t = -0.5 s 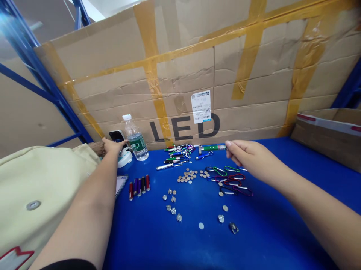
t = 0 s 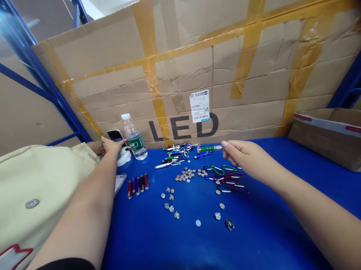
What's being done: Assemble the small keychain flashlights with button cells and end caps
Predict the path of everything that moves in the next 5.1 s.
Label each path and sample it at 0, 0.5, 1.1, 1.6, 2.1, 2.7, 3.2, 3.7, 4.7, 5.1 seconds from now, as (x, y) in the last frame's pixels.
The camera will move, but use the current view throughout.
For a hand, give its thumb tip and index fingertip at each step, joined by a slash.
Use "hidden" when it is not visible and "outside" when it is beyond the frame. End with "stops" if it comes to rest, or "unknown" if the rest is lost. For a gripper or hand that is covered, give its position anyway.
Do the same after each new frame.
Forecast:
green mini flashlight: (210, 148) (201, 168) (170, 168) (173, 174) (177, 177) (180, 177) (181, 182) (179, 179) (181, 187) (180, 182)
green carabiner clip: (214, 170) (214, 170) (214, 170) (212, 170) (206, 168) (189, 172) (190, 186) (189, 181) (194, 175) (193, 175)
right hand: (220, 142)/(226, 158) (212, 158)/(222, 174) (213, 168)/(217, 171) (216, 171)/(218, 173) (211, 168)/(209, 169) (188, 179)/(188, 181) (189, 195)/(194, 186) (191, 184)/(202, 198) (195, 181)/(201, 185) (196, 183)/(201, 186)

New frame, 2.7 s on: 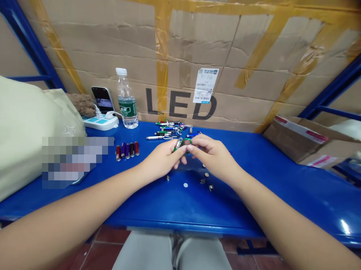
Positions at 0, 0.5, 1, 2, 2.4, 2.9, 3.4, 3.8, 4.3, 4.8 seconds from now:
green mini flashlight: (177, 146) (177, 150) (176, 146) (178, 153) (176, 150) (180, 119) (174, 124) (174, 124) (174, 124) hidden
green carabiner clip: (188, 141) (186, 153) (189, 148) (191, 145) (189, 146) hidden hidden hidden hidden hidden
red mini flashlight: (136, 149) (136, 149) (136, 149) (136, 149) (136, 149) (136, 149) (136, 149) (141, 147) (166, 147) (177, 156)
silver button cell: (206, 175) (206, 175) (206, 175) (206, 175) (206, 175) (206, 175) (206, 175) (206, 175) (207, 174) (193, 153)
left hand: (188, 147)/(184, 156) (182, 151)/(187, 152) (185, 148)/(185, 150) (191, 154)/(184, 156) (187, 150)/(183, 152) (184, 121)/(182, 121) (151, 133)/(153, 133) (138, 147)/(143, 147) (169, 154)/(171, 153) (180, 161)/(187, 160)
right hand: (187, 146)/(185, 149) (184, 161)/(189, 154) (191, 149)/(197, 163) (191, 149)/(196, 154) (190, 153)/(194, 156) (209, 136)/(208, 139) (208, 145)/(206, 148) (199, 156)/(196, 158) (210, 176)/(205, 174) (196, 156)/(194, 157)

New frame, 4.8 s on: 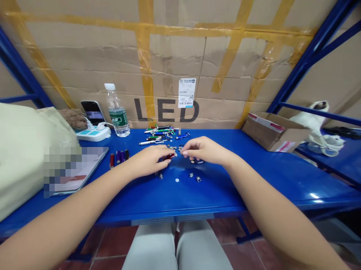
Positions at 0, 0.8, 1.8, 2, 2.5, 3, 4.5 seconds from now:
red mini flashlight: (168, 156) (171, 154) (151, 142) (152, 145) (158, 147) (169, 169) (166, 160)
left hand: (170, 160)/(177, 158) (172, 158)/(180, 151) (155, 145)/(157, 135) (158, 148)/(159, 139) (161, 153)/(163, 142) (172, 169)/(176, 161) (169, 163)/(172, 155)
right hand: (183, 154)/(182, 155) (178, 152)/(180, 152) (196, 154)/(193, 154) (198, 156)/(192, 157) (198, 158)/(194, 157) (193, 162)/(191, 163) (192, 156)/(189, 156)

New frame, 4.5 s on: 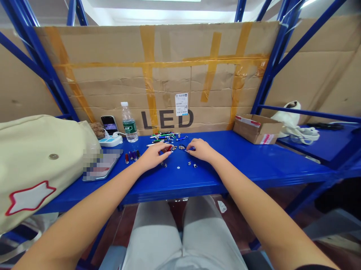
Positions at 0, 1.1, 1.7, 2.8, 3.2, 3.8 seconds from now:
silver end cap: (189, 164) (189, 164) (189, 162) (176, 151) (179, 152) (177, 149)
left hand: (171, 152)/(173, 148) (174, 157)/(175, 156) (172, 154)/(173, 152) (173, 152)/(175, 154) (175, 153)/(178, 151) (175, 151)/(177, 150)
right hand: (190, 151)/(187, 151) (178, 150)/(177, 150) (190, 163)/(189, 162) (178, 151)/(178, 154) (177, 151)/(180, 154) (176, 149)/(180, 152)

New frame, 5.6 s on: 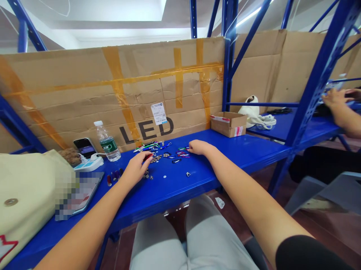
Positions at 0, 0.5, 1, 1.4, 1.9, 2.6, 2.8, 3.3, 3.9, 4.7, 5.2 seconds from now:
black mini flashlight: (121, 173) (121, 173) (121, 173) (121, 173) (121, 173) (121, 173) (122, 173) (122, 172) (123, 171) (148, 151) (149, 158)
red carabiner clip: (188, 149) (155, 154) (157, 158) (159, 158) (157, 158) (157, 157) (160, 150) hidden hidden hidden hidden
left hand: (153, 158)/(153, 156) (153, 156)/(152, 158) (156, 160)/(153, 165) (156, 159)/(157, 159) (157, 161)/(154, 167) (156, 159)/(153, 163) (154, 151)/(153, 151) (144, 148)/(144, 148) (122, 172)/(127, 170) (151, 154)/(153, 153) (154, 160)/(156, 157)
right hand: (186, 150)/(191, 151) (152, 152)/(154, 155) (159, 162)/(161, 160) (159, 158)/(162, 156) (157, 159)/(160, 156) (158, 158)/(160, 155) (164, 151)/(164, 150) (171, 149)/(170, 149) (188, 176)/(186, 171) (162, 157)/(159, 158) (159, 149)/(158, 150)

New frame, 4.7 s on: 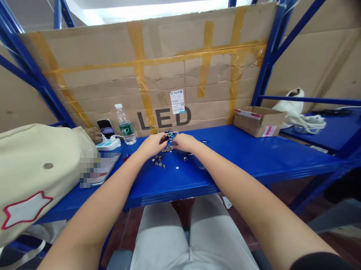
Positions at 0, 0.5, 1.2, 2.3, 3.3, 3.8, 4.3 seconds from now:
black mini flashlight: (164, 139) (163, 146) (161, 142) (160, 143) (163, 145) (155, 139) (162, 144)
left hand: (166, 143)/(168, 141) (168, 149)/(170, 145) (164, 144)/(166, 142) (164, 144)/(166, 143) (166, 148)/(169, 147) (160, 140)/(160, 137) (167, 147)/(169, 145)
right hand: (176, 147)/(173, 147) (174, 139)/(173, 139) (173, 149)/(171, 149) (171, 149)/(169, 147) (172, 142)/(170, 142) (169, 152)/(168, 152) (168, 139)/(169, 141)

